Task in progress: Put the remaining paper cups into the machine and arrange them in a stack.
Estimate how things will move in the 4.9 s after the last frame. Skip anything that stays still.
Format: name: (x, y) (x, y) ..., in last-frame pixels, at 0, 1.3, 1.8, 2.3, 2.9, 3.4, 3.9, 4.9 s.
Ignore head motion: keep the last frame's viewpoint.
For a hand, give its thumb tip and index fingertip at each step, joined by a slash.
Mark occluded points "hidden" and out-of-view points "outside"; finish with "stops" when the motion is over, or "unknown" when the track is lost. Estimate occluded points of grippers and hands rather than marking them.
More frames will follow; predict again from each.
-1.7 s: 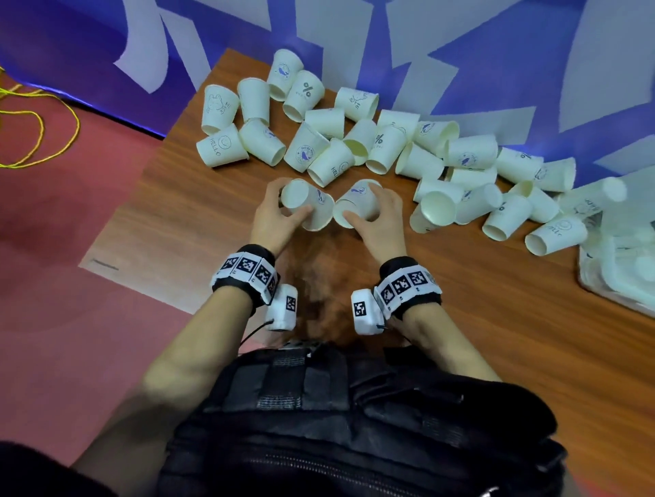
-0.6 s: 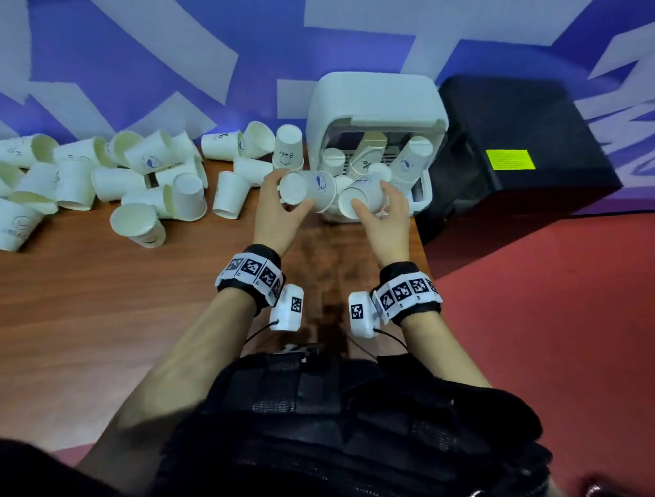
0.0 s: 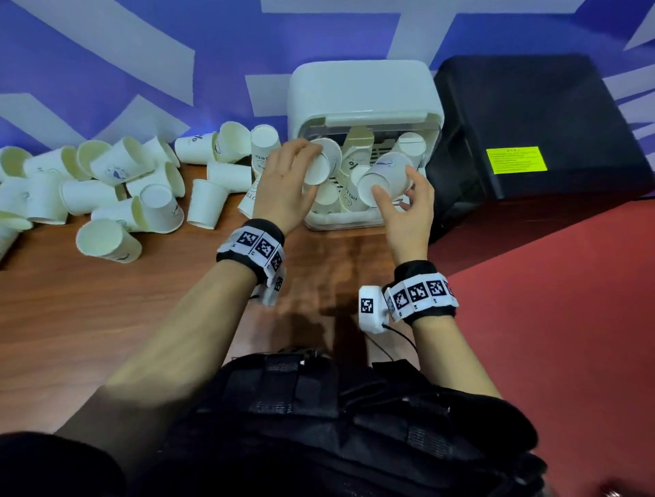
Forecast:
paper cup with blue whale logo: (386, 178) (388, 169) (382, 166) (340, 156) (314, 160) (313, 164) (314, 162) (319, 161)
left hand: (314, 182)/(316, 152) (333, 181)/(335, 154) (322, 182)/(313, 154) (300, 192)/(298, 166) (269, 203)/(269, 179) (272, 205)/(274, 182) (276, 209)/(278, 189) (255, 223)/(254, 203)
right hand: (375, 189)/(402, 171) (380, 179)/(402, 165) (382, 172)/(401, 159) (340, 163)/(355, 147) (312, 158)/(319, 145) (322, 158)/(317, 147) (319, 174)/(314, 153) (291, 194)/(292, 177)

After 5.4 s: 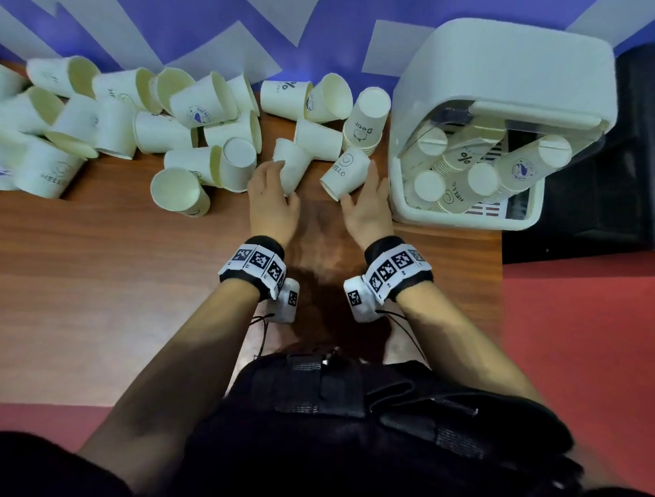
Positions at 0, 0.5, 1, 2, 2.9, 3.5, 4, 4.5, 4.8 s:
paper cup with percent sign: (290, 164) (296, 167) (291, 174) (408, 178) (424, 169) (481, 148) (489, 142) stops
paper cup with HELLO smiley: (345, 173) (349, 165) (345, 169) (537, 198) (467, 188) (477, 186) stops
left hand: (288, 195)/(282, 166) (303, 186)/(281, 152) (295, 192)/(267, 169) (403, 206)/(391, 162) (420, 191)/(407, 151) (468, 174)/(482, 139) (470, 162)/(497, 137) (493, 174)/(494, 135) (503, 177)/(499, 133)
right hand: (345, 192)/(373, 164) (332, 184)/(350, 146) (349, 188)/(376, 165) (546, 199)/(576, 178) (465, 185)/(485, 159) (523, 213)/(545, 191) (523, 219)/(541, 199) (519, 220)/(532, 199) (516, 218)/(530, 197)

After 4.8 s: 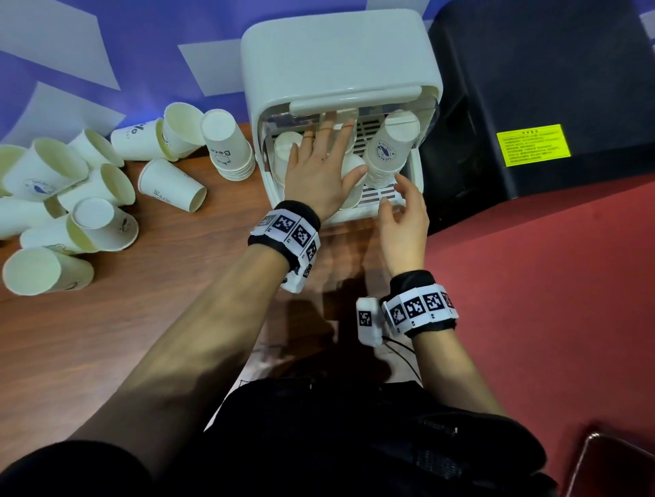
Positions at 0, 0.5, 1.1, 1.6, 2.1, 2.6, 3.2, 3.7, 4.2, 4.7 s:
paper cup with blue whale logo: (47, 272) (47, 272) (47, 272) (47, 272) (47, 272) (27, 266) outside outside (22, 298) (176, 260)
paper cup with blue whale logo: (104, 223) (104, 223) (104, 223) (104, 223) (104, 223) (101, 232) (89, 264) (29, 294) (109, 295) (263, 240)
left hand: (362, 165)/(346, 122) (339, 186)/(327, 154) (144, 280)/(124, 245) (3, 311)/outside (50, 285)/(24, 241) (29, 277)/(17, 240) outside outside (32, 334)/outside (196, 272)/(145, 226)
right hand: (385, 201)/(395, 176) (380, 203)/(395, 175) (243, 250)/(257, 214) (76, 289)/(98, 249) (69, 249)/(85, 218) (78, 234)/(94, 205) (67, 274)/(98, 242) outside/(43, 276) (81, 319)/(121, 287) (256, 250)/(280, 217)

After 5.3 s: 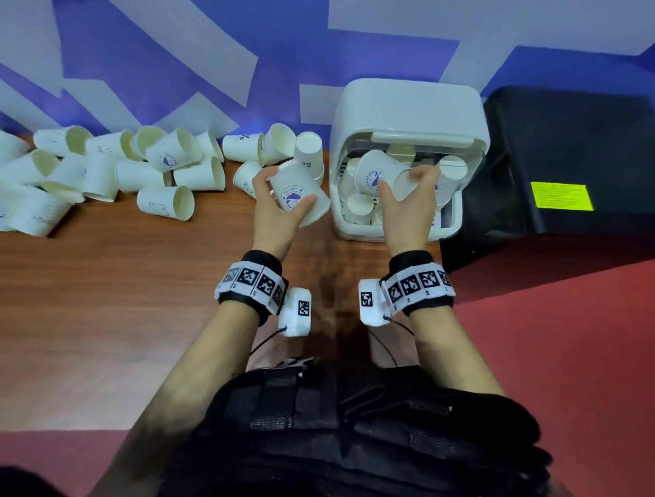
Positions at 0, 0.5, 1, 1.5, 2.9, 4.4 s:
paper cup with blue whale logo: (299, 194) (299, 195) (303, 203) (303, 201) (364, 172) (357, 176)
paper cup with blue whale logo: (384, 175) (375, 172) (361, 171) (354, 175) hidden hidden
left hand: (310, 200)/(280, 175) (308, 198)/(279, 168) (311, 208)/(294, 170) (312, 212)/(288, 168) (364, 189)/(367, 160) (356, 170)/(356, 130)
right hand: (383, 182)/(406, 175) (371, 180)/(382, 179) (359, 177)/(365, 173) (360, 193)/(354, 175) (423, 215)/(418, 200) (397, 190)/(398, 166)

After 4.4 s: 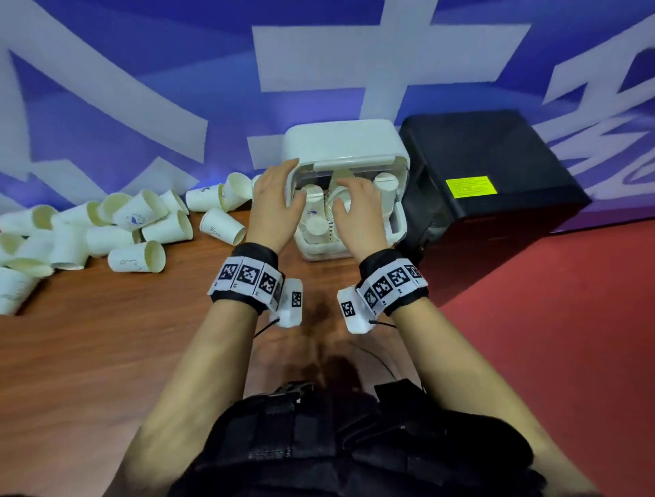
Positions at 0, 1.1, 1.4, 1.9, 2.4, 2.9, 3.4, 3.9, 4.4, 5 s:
paper cup with percent sign: (111, 240) (111, 240) (111, 240) (111, 240) (113, 236) (132, 247) (97, 251) (61, 239) (131, 234) (236, 238)
paper cup with animal line drawing: (136, 257) (136, 257) (136, 257) (136, 257) (133, 257) (142, 271) (137, 261) (131, 240) (203, 239) (311, 233)
left hand: (301, 189)/(295, 160) (22, 286)/(23, 258) outside/(2, 261) (36, 256)/(43, 238) (81, 243)/(89, 223) (107, 251)/(109, 232) (84, 261)/(68, 247) (43, 252)/(31, 230) (125, 242)/(110, 225) (244, 238)/(224, 227)
right hand: (338, 200)/(335, 183) (67, 273)/(72, 251) (45, 279)/(55, 259) (97, 257)/(109, 238) (117, 257)/(127, 242) (120, 281)/(142, 259) (99, 260)/(145, 237) (88, 238)/(126, 219) (178, 228)/(213, 211) (299, 222)/(320, 209)

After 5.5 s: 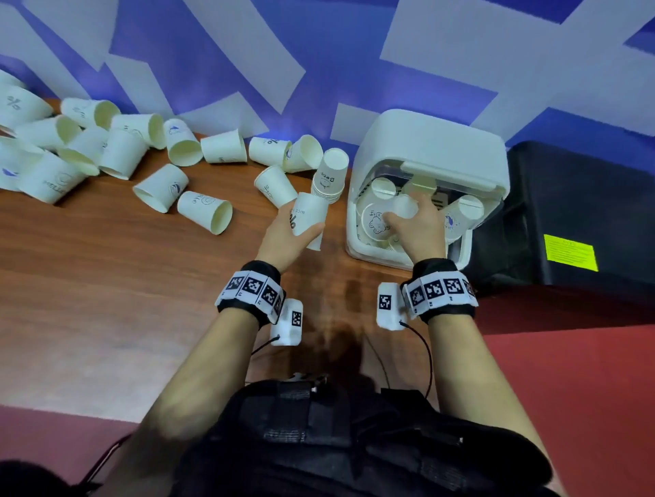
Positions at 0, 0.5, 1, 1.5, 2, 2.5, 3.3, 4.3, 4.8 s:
paper cup with percent sign: (308, 217) (307, 214) (306, 218) (320, 221) (376, 209) (414, 197) (430, 193) stops
paper cup with animal line drawing: (386, 217) (378, 223) stops
left hand: (322, 222)/(300, 200) (319, 219)/(299, 198) (318, 223)/(298, 199) (330, 228)/(312, 195) (387, 224)/(369, 180) (409, 216)/(399, 192) (414, 211)/(425, 190) (442, 220)/(433, 190) (445, 224)/(428, 194)
right hand: (387, 214)/(402, 198) (377, 221)/(389, 198) (364, 229)/(382, 225) (397, 228)/(399, 225) (456, 253)/(456, 245) (466, 262)/(467, 251) (459, 261)/(459, 249) (461, 260)/(461, 248) (458, 255)/(458, 243)

